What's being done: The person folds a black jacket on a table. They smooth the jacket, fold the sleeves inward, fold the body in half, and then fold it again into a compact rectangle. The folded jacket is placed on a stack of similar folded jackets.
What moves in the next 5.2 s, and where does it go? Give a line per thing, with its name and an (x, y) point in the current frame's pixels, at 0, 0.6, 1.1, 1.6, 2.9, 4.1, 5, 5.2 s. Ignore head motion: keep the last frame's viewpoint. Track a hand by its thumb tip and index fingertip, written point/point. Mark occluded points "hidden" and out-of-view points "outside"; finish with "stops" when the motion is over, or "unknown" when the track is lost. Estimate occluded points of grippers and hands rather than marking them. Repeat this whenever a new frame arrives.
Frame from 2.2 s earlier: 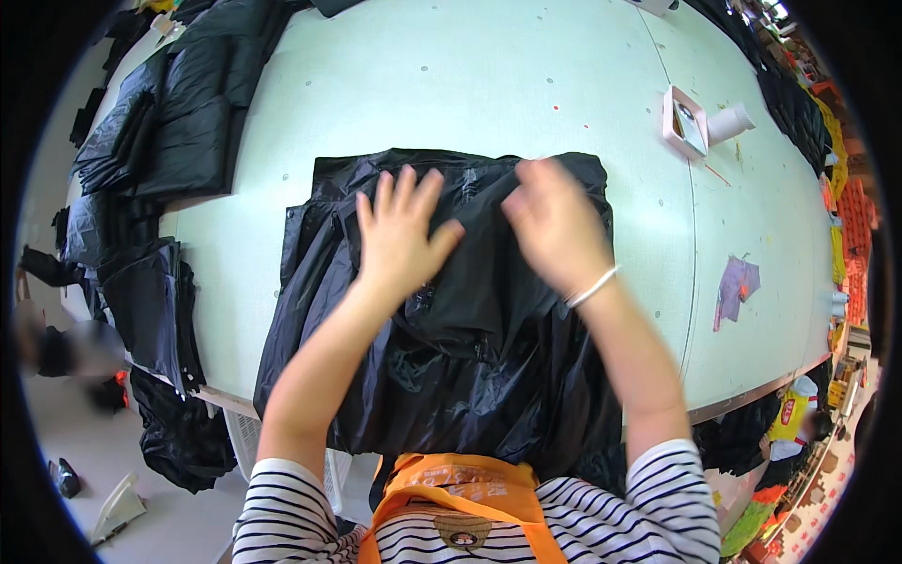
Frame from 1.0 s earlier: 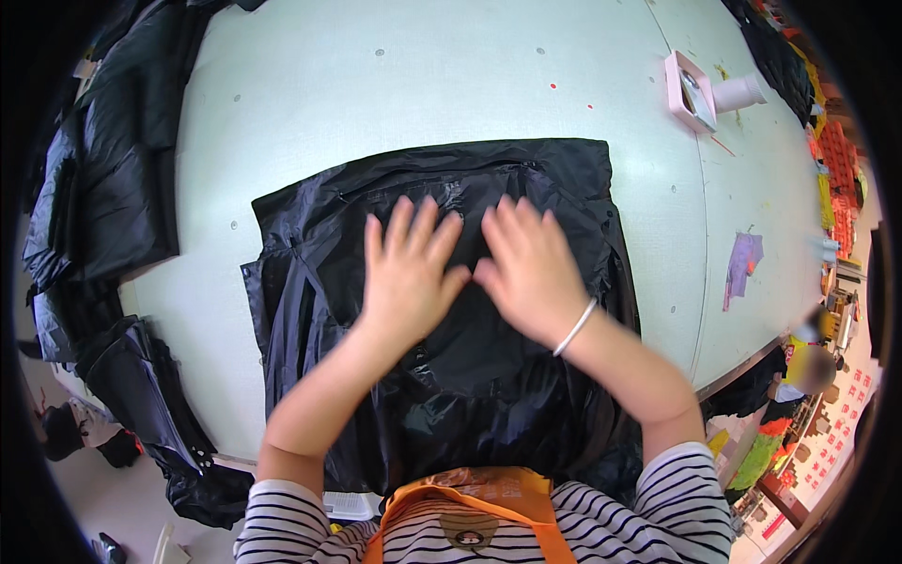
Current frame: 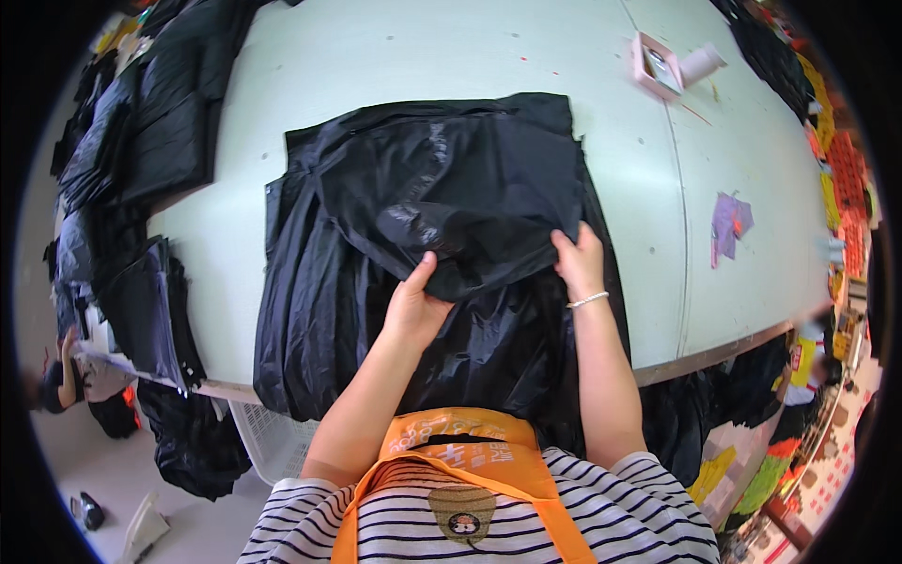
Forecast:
black jacket: (440, 265) (410, 255) (410, 250) (424, 248) (430, 260) (418, 257) (428, 236) (430, 246)
left hand: (428, 255)/(445, 249) (426, 236)/(428, 237) (334, 222)/(306, 176) (350, 185)/(330, 200) (445, 270)/(441, 242) (317, 229)/(317, 227) (389, 240)/(360, 209) (308, 212)/(297, 209)
right hand: (547, 233)/(551, 231) (433, 275)/(442, 284) (543, 287)/(524, 260) (496, 192)/(507, 191) (466, 248)/(478, 220) (533, 209)/(563, 193) (452, 208)/(443, 171) (418, 228)/(420, 186)

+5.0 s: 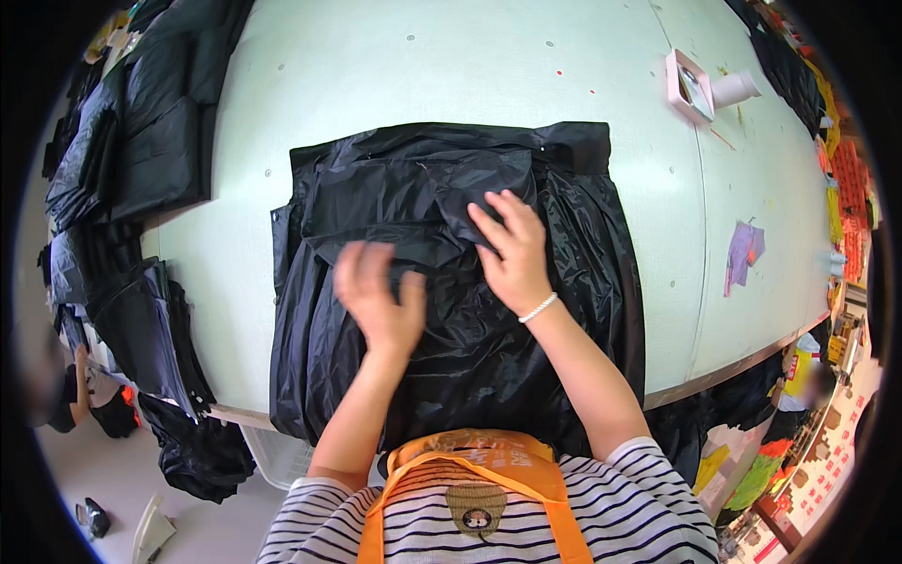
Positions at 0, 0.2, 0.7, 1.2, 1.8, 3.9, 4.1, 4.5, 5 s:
black jacket: (458, 279) (456, 280) (456, 279) (455, 280) (508, 276) (428, 258) stops
left hand: (415, 280)/(383, 249) (320, 243)/(306, 236) (459, 253)/(470, 220) (457, 267)/(467, 233) (441, 263)/(458, 243) (443, 149)/(442, 143) stops
right hand: (483, 246)/(476, 207) (442, 260)/(445, 215) (502, 210)/(497, 171) (473, 327)/(462, 294) (639, 205)/(640, 199) (450, 147)/(461, 140) (451, 147)/(461, 138) (460, 147)/(470, 135) (462, 151)/(467, 135)

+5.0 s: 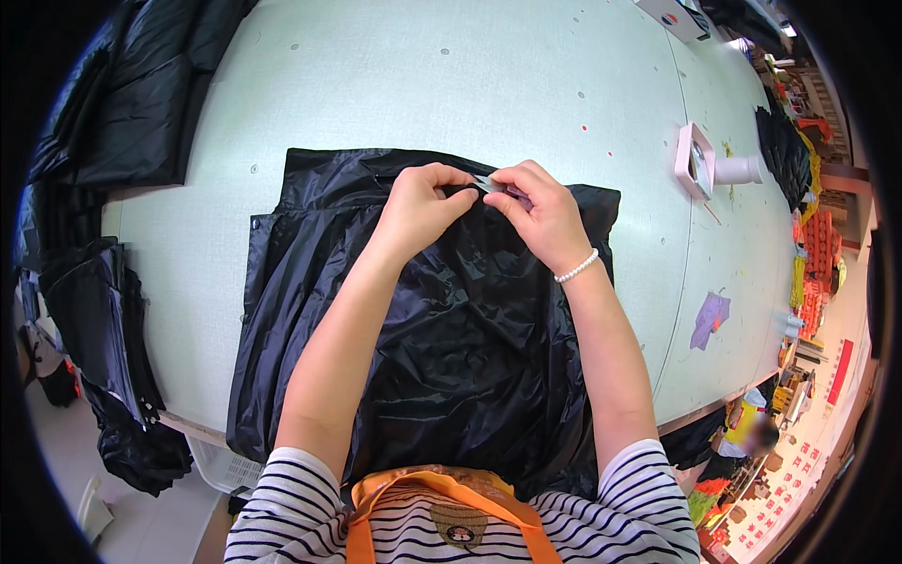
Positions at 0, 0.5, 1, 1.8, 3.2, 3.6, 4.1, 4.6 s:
black jacket: (427, 305) (427, 305) (427, 305) (440, 317) (424, 328) (443, 321) (447, 322) (451, 321)
pink thread snips: (495, 188) (491, 190) (480, 191) (648, 296) (646, 313) stops
left hand: (468, 195)/(464, 186) (465, 197)/(457, 146) (456, 198)/(454, 159) (461, 334)/(470, 288) (440, 323)/(448, 302) (446, 313)/(456, 294) (447, 277)/(454, 257) (449, 233)/(449, 215)
right hand: (490, 200)/(498, 184) (479, 205)/(492, 184) (471, 204)/(484, 182) (640, 292)/(650, 289) (461, 304)/(469, 300) (459, 284)/(469, 280) (464, 244)/(475, 241) (466, 229)/(477, 216)

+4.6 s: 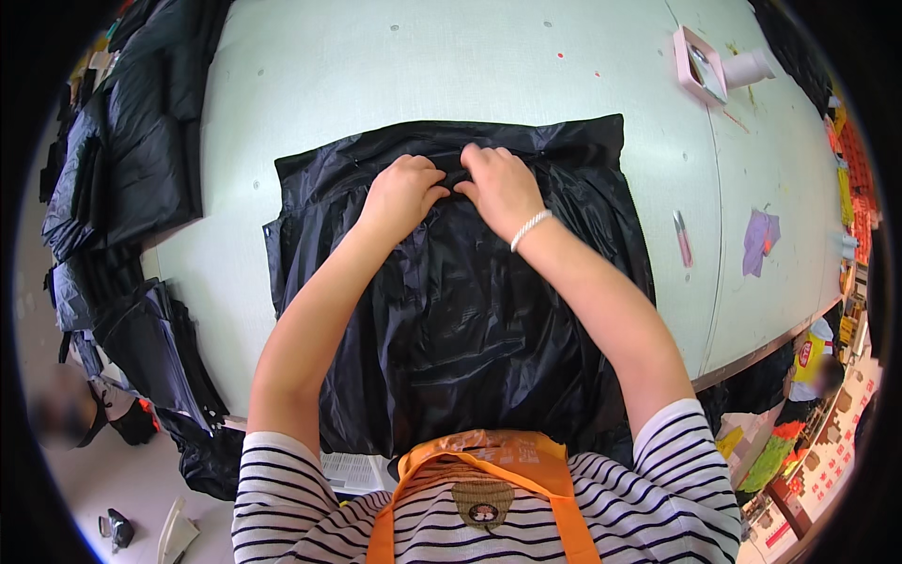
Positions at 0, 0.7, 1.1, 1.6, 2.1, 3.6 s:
left hand: (443, 193)/(439, 176) (412, 136)/(415, 129) (472, 176)/(471, 134) (519, 165)/(513, 121) (532, 171)/(522, 138) (420, 158)/(418, 160)
right hand: (460, 185)/(469, 170) (463, 134)/(466, 135) (474, 128)/(479, 118) (540, 138)/(542, 121) (546, 140)/(548, 135) (459, 156)/(453, 150)

